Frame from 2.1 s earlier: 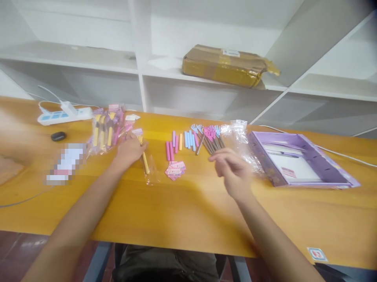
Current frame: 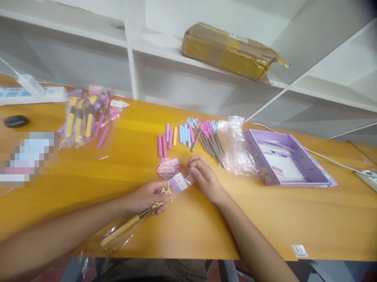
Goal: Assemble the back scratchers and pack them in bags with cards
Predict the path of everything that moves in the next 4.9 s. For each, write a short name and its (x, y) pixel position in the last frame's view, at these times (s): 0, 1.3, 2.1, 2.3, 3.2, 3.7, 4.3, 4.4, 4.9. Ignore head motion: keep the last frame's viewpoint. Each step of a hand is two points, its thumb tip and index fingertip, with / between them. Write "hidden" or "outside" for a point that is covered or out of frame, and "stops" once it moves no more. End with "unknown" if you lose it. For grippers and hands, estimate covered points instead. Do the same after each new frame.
yellow-headed metal back scratcher: (150, 208) (148, 217) (188, 187) (185, 180) (181, 184) (178, 175) (188, 196) (189, 206) (186, 206)
yellow handle grip: (120, 230) (113, 235) (167, 199) (165, 197) (160, 200) (161, 193) (160, 193) (159, 194) (154, 191)
clear plastic bag: (140, 216) (138, 220) (196, 181) (202, 161) (306, 90) (240, 141) (241, 147) stops
pink and purple label card: (178, 183) (171, 169) (168, 169) stops
left hand: (176, 196)/(173, 197) (175, 212)/(176, 205) (175, 211)/(173, 208) (173, 204)/(172, 207) (173, 209)/(168, 209) (170, 191)/(167, 204) (171, 200)/(161, 204) (168, 198)/(160, 202) (159, 193)/(156, 197)
right hand: (192, 167)/(189, 175) (178, 163)/(176, 165) (240, 154)/(228, 163) (227, 155)/(214, 160) (311, 83)/(289, 105) (240, 123)/(248, 118) (169, 202)/(176, 210) (170, 199)/(177, 211) (166, 195)/(178, 208)

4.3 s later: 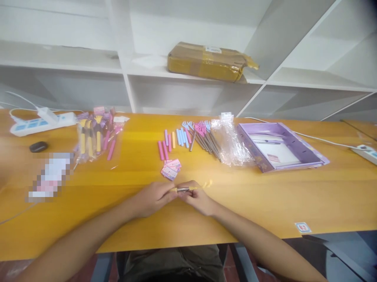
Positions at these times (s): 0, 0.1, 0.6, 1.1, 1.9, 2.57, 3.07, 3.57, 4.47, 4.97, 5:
yellow-headed metal back scratcher: (191, 189) (193, 197) (191, 199) (195, 211) (195, 211) (194, 210) (202, 200) (225, 169) (207, 137) (204, 138) (204, 138)
yellow handle grip: (167, 190) (166, 191) (162, 191) (165, 194) (165, 189) (161, 185) (152, 172) (106, 149) (161, 146) stops
left hand: (177, 194)/(169, 200) (175, 194)/(169, 199) (167, 193)/(165, 196) (170, 187)/(165, 197) (168, 178)/(163, 189) (163, 175)/(159, 185) (151, 165)/(149, 175) (117, 147)/(114, 154) (154, 143)/(155, 144) (127, 144)/(121, 136) (127, 145)/(121, 136)
right hand: (175, 194)/(183, 202) (175, 192)/(184, 203) (172, 191)/(184, 201) (177, 198)/(188, 209) (179, 197)/(189, 208) (180, 197)/(190, 207) (193, 190)/(203, 202) (225, 164)/(227, 176) (204, 133)/(206, 134) (204, 140)/(214, 148) (204, 144)/(215, 152)

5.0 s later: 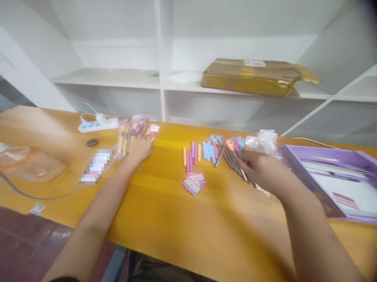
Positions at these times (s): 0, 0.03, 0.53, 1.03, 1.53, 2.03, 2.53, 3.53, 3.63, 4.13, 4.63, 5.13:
pink-headed metal back scratcher: hidden hidden (186, 195) (178, 203) (179, 211) (178, 210) (178, 211) (178, 212) (176, 207) (178, 207) (174, 213) (177, 207)
pink handle grip: hidden hidden (162, 211) (160, 221) (158, 223) (157, 221) (156, 222) (153, 221) (154, 221) (153, 218) (148, 216) (151, 213)
clear plastic bag: hidden hidden (184, 197) (177, 201) (175, 207) (176, 206) (174, 208) (172, 210) (173, 207) (174, 206) (172, 210) (175, 204)
pink and purple label card: hidden hidden (212, 179) (201, 180) (199, 187) (202, 191) (202, 190) (209, 190) (209, 190) (208, 186) (211, 179) (193, 180)
left hand: (153, 149)/(149, 140) (153, 149)/(150, 140) (200, 186)/(194, 196) (197, 200)/(198, 188) (199, 212)/(195, 209) (199, 213)/(192, 210) (198, 213)/(196, 211) (191, 220)/(196, 222) (193, 213)/(196, 215) (191, 217)/(196, 220) (183, 228)/(187, 228) (189, 218)/(188, 223)
right hand: (234, 157)/(246, 167) (234, 161)/(246, 172) (204, 189)/(201, 183) (205, 185)/(208, 179) (207, 189)/(203, 182) (208, 186)/(210, 182) (214, 190)/(208, 188) (222, 170)/(223, 180) (221, 172)/(219, 176) (210, 183)/(208, 181) (211, 177)/(212, 178) (198, 210)/(195, 205)

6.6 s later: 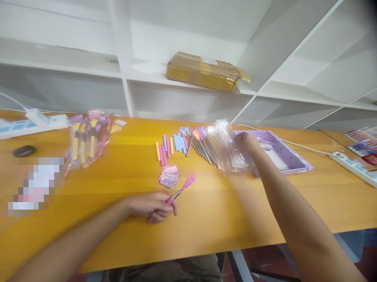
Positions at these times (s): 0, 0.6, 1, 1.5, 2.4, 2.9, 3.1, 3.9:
pink-headed metal back scratcher: (181, 190) (188, 192) (187, 203) (190, 204) (182, 221) (187, 225) (189, 226) (187, 230)
pink handle grip: (162, 208) (163, 197) (160, 196) (161, 191) (163, 198) (166, 200) (167, 199) (164, 196)
left hand: (176, 209)/(172, 214) (174, 198)/(169, 202) (163, 191)/(162, 200) (162, 185)/(160, 194) (173, 194)/(165, 199) (174, 191)/(167, 199) (175, 190)/(167, 197) (174, 187)/(163, 194)
right hand: (237, 136)/(238, 139) (173, 199)/(180, 202) (169, 197)/(180, 206) (172, 193)/(184, 205) (165, 215)/(165, 218) (166, 214)/(177, 221) (168, 213)/(177, 223) (168, 216)/(175, 225)

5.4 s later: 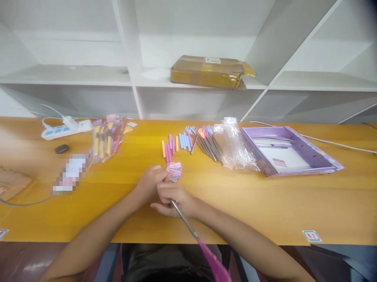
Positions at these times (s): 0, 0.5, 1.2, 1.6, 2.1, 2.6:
pink-headed metal back scratcher: (193, 233) (184, 251) (191, 258) (192, 260) (185, 246) (270, 216)
pink handle grip: (162, 185) (165, 191) (171, 197) (173, 199) (161, 181) (151, 152)
left hand: (168, 175)/(161, 185) (175, 185)/(164, 189) (178, 189)/(167, 192) (180, 191)/(169, 193) (164, 173)/(155, 177) (150, 158)/(145, 148)
right hand: (152, 204)/(172, 204) (152, 213)/(168, 226) (163, 235)/(176, 252) (167, 241)/(177, 259) (170, 269)/outside (232, 180)/(212, 184)

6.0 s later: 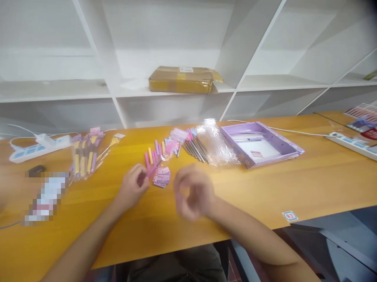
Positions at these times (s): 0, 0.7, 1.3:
bagged pink back scratcher with card: (159, 161) (152, 208) (145, 206)
left hand: (147, 178)/(146, 180) (165, 189)/(170, 185) (164, 194)/(172, 183)
right hand: (168, 192)/(176, 183) (166, 173)/(172, 174) (170, 176)/(168, 175)

